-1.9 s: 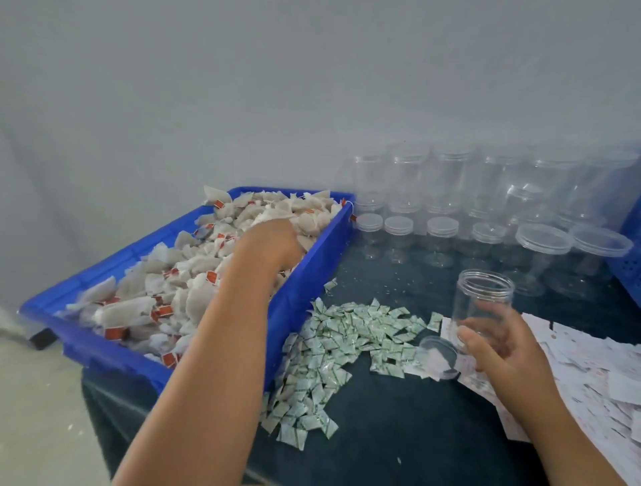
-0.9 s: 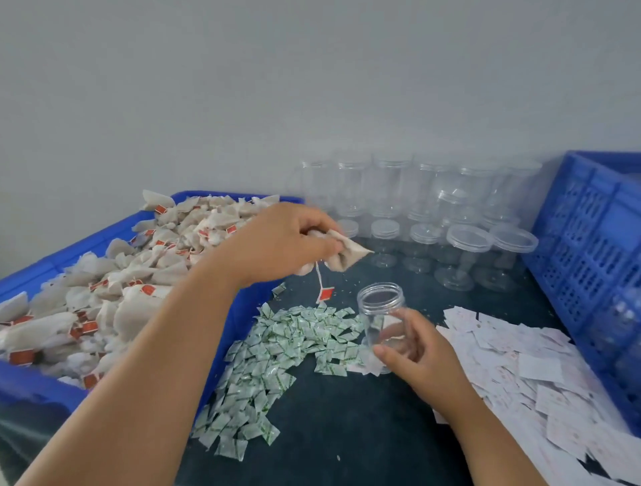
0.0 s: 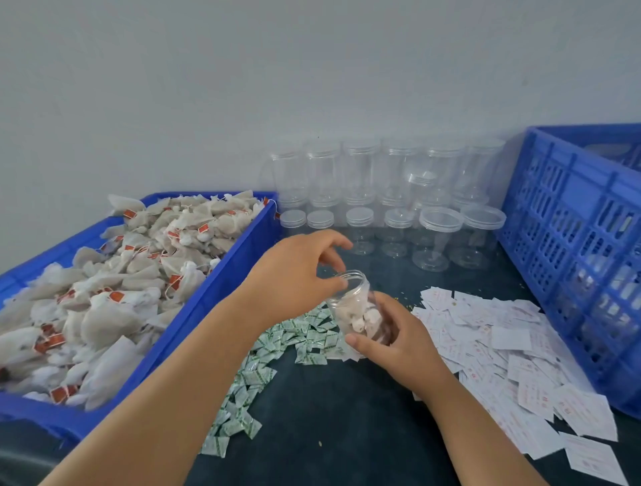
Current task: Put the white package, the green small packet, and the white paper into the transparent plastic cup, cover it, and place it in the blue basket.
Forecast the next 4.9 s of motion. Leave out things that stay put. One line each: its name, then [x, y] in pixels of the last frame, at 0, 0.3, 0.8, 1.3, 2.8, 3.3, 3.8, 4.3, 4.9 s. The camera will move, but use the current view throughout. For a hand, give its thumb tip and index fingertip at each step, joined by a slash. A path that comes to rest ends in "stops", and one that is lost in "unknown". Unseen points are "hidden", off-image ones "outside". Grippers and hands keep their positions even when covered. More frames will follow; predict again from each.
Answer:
clear plastic jar: [357, 309] [358, 304] [354, 308] [352, 311] [352, 311] [344, 315] [352, 309] [362, 300] [362, 299]
bunch of white tea bags: [361, 314] [361, 311] [358, 315] [355, 317] [355, 317] [349, 323] [359, 321] [367, 316] [367, 316]
white tea bag: hidden hidden hidden [251, 192] hidden [274, 253] [345, 288] [363, 294] [362, 297]
left hand: [348, 276]/[357, 244] [249, 221]/[268, 217] [198, 255]/[185, 257] [250, 179]/[244, 182] [147, 247]/[145, 241] [277, 243]/[298, 217] [342, 258]/[349, 266] [306, 251]/[312, 256] [312, 311]/[310, 302]
right hand: [345, 335]/[356, 295] [347, 333]/[358, 293] [345, 341]/[355, 298] [344, 343]/[352, 303] [345, 334]/[351, 301] [340, 350]/[344, 307] [345, 338]/[351, 298] [351, 329]/[359, 292] [351, 325]/[359, 292]

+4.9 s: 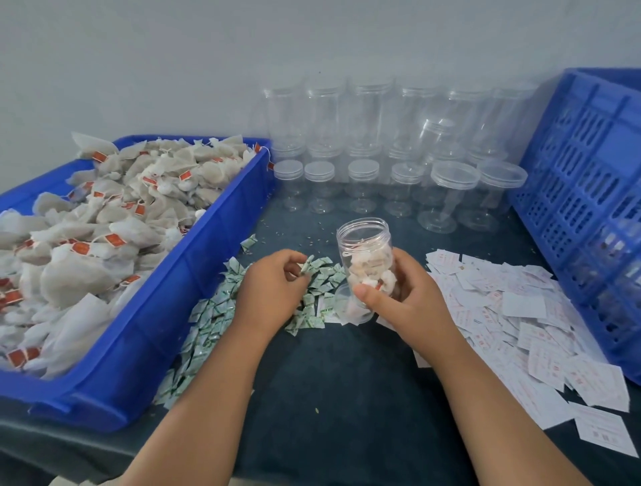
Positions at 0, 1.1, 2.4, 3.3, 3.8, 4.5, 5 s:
clear plastic jar: [369, 260] [451, 232] [383, 258] [383, 254] [417, 240] [378, 267] [382, 275]
clear plastic lid: [353, 305] [353, 305] [353, 305] [353, 305] [356, 274] [354, 239] [364, 237]
bunch of white tea bags: [374, 279] [449, 253] [394, 275] [392, 272] [419, 258] [383, 277] [388, 287]
white tea bag: [369, 258] [452, 228] [381, 256] [384, 252] [418, 237] [368, 259] [372, 267]
white paper slip: hidden hidden [359, 232] [374, 240] [418, 221] hidden hidden
left hand: [309, 272]/[307, 262] [393, 281]/[394, 280] [336, 190]/[355, 221] [303, 205]/[332, 213] [368, 260]/[349, 269] [348, 217]/[368, 228] [358, 222]/[382, 232]
right hand: [356, 288]/[365, 251] [436, 243]/[443, 225] [367, 278]/[381, 242] [368, 277]/[383, 240] [404, 257]/[408, 237] [357, 287]/[379, 256] [382, 270]/[377, 274]

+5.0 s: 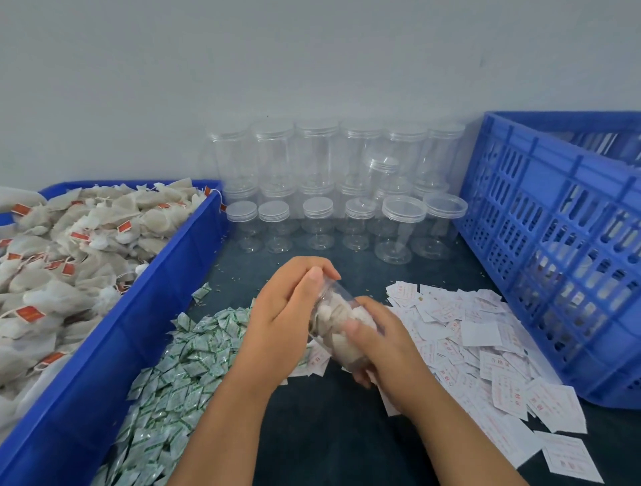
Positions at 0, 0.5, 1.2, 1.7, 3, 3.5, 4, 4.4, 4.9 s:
clear plastic jar: [340, 323] [330, 318] [333, 330] [326, 332] outside hidden hidden hidden hidden
clear plastic lid: [319, 286] [302, 288] [317, 285] [317, 292] outside hidden hidden hidden hidden
bunch of white tea bags: [349, 336] [338, 326] [343, 348] [327, 347] hidden hidden hidden hidden hidden
left hand: [311, 272]/[336, 280] [331, 275]/[327, 268] [322, 283]/[322, 243] [333, 281]/[325, 252] [431, 329]/[432, 326] [404, 306]/[410, 309] [402, 305]/[405, 311] [390, 300]/[396, 306] [356, 285]/[366, 283]
right hand: [340, 320]/[336, 320] [317, 335]/[329, 313] [349, 303]/[310, 343] [323, 327]/[310, 327] [634, 165]/outside unknown

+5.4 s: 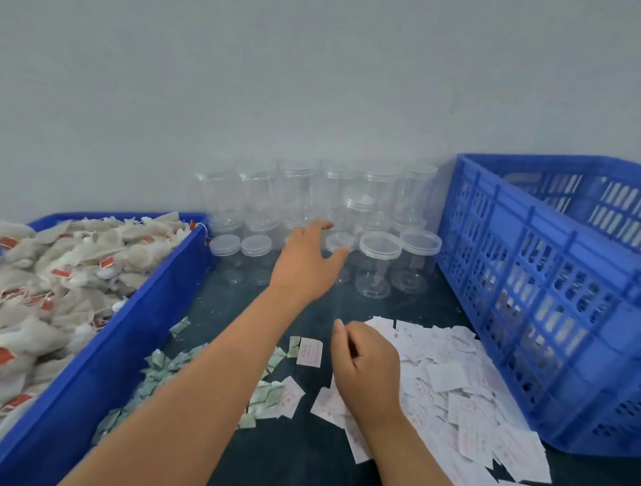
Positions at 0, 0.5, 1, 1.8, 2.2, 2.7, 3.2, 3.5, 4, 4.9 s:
clear plastic jar: [358, 217] [337, 254] [306, 311] [300, 350] [303, 346] [308, 336] [340, 314] [320, 329] [312, 334] [301, 345]
clear plastic lid: [359, 202] [334, 233] [296, 280] [275, 322] [277, 322] [260, 326] [293, 367] [292, 375] stops
left hand: [346, 246]/[331, 223] [365, 215]/[338, 181] [333, 300]/[294, 266] [305, 324]/[294, 295] [303, 328]/[286, 278] [297, 321]/[275, 307] [300, 340]/[293, 344] [289, 308]/[281, 309] [83, 308]/[102, 308] [102, 227]/[114, 217]
right hand: [340, 322]/[351, 359] [324, 327]/[340, 361] [286, 345]/[336, 287] [272, 384]/[291, 343] [275, 377]/[297, 323] [283, 366]/[306, 314] [320, 329]/[345, 299] [297, 353]/[319, 317] [296, 358]/[310, 340] [281, 370]/[296, 349]

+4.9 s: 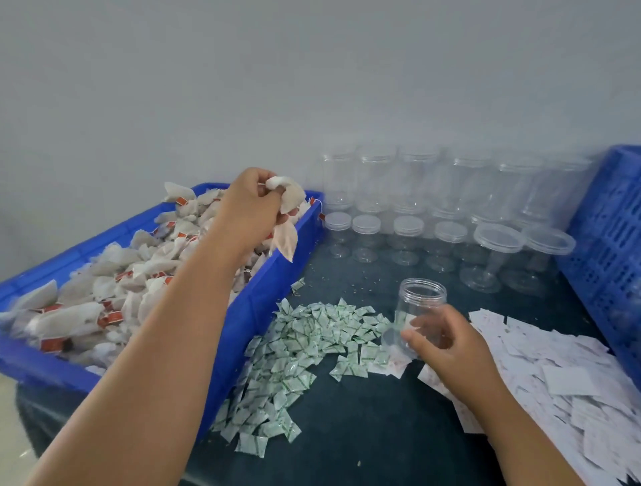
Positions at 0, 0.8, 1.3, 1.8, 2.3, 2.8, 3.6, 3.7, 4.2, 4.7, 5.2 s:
clear plastic jar: [419, 315] [406, 322] [405, 324] [407, 323] [408, 323] [404, 326] stops
bunch of white tea bags: [285, 210] [400, 298] [407, 333] [411, 334] [411, 335] [408, 337] [407, 338] [407, 338] [404, 341] stops
white tea bag: hidden hidden hidden hidden hidden hidden [251, 248] [254, 249] [327, 233] [399, 307] [405, 323]
left hand: [275, 190]/[283, 183] [393, 264]/[397, 264] [404, 286]/[404, 286] [387, 291]/[383, 287] [391, 285]/[391, 285] [348, 243]/[350, 251] [249, 251]/[242, 241] [258, 251]/[243, 239] [337, 231]/[335, 215] [395, 296]/[395, 278] [385, 294]/[409, 298]
right hand: [401, 332]/[413, 318] [392, 347]/[402, 319] [386, 348]/[401, 314] [390, 348]/[404, 310] [389, 350]/[404, 310] [387, 355]/[399, 315] [390, 356]/[399, 317] [389, 356]/[397, 318] [386, 357]/[399, 326] [385, 360]/[396, 320] [386, 355]/[396, 317]

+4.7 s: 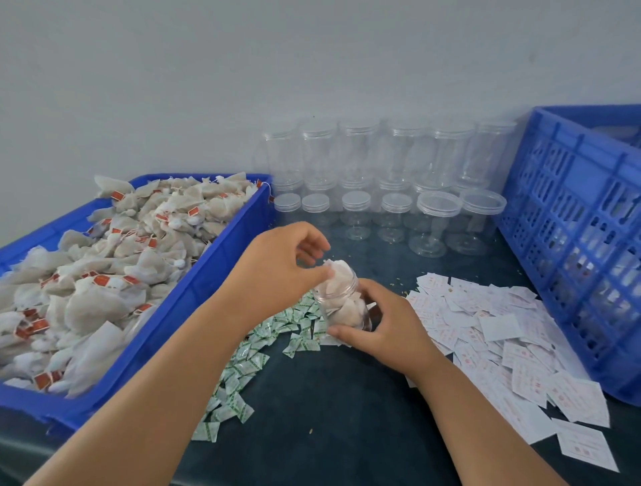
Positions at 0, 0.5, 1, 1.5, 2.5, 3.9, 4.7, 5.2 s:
clear plastic jar: [343, 300] [345, 299] [348, 298] [347, 294] [348, 293] [411, 259] [361, 286] [356, 289]
bunch of white tea bags: [348, 313] [349, 312] [352, 312] [353, 306] [354, 306] [408, 276] [371, 297] [365, 302]
white tea bag: [338, 278] [342, 292] [346, 291] [346, 289] [347, 289] [411, 262] [362, 284] [358, 292]
small green packet: hidden hidden hidden hidden [337, 262] [410, 254] [356, 291] [346, 291]
white paper slip: hidden hidden hidden hidden hidden [386, 336] [337, 256] [347, 276]
left hand: [333, 267]/[331, 250] [319, 266]/[347, 268] [325, 272]/[344, 259] [309, 259]/[322, 269] [343, 264]/[342, 257] [395, 343]/[386, 324] [343, 256]/[328, 253] [348, 260]/[339, 253]
right hand: [329, 331]/[339, 291] [329, 325]/[339, 288] [329, 324]/[340, 285] [333, 320]/[345, 283] [333, 319]/[345, 281] [396, 265]/[412, 256] [348, 310]/[359, 275] [341, 314]/[353, 271]

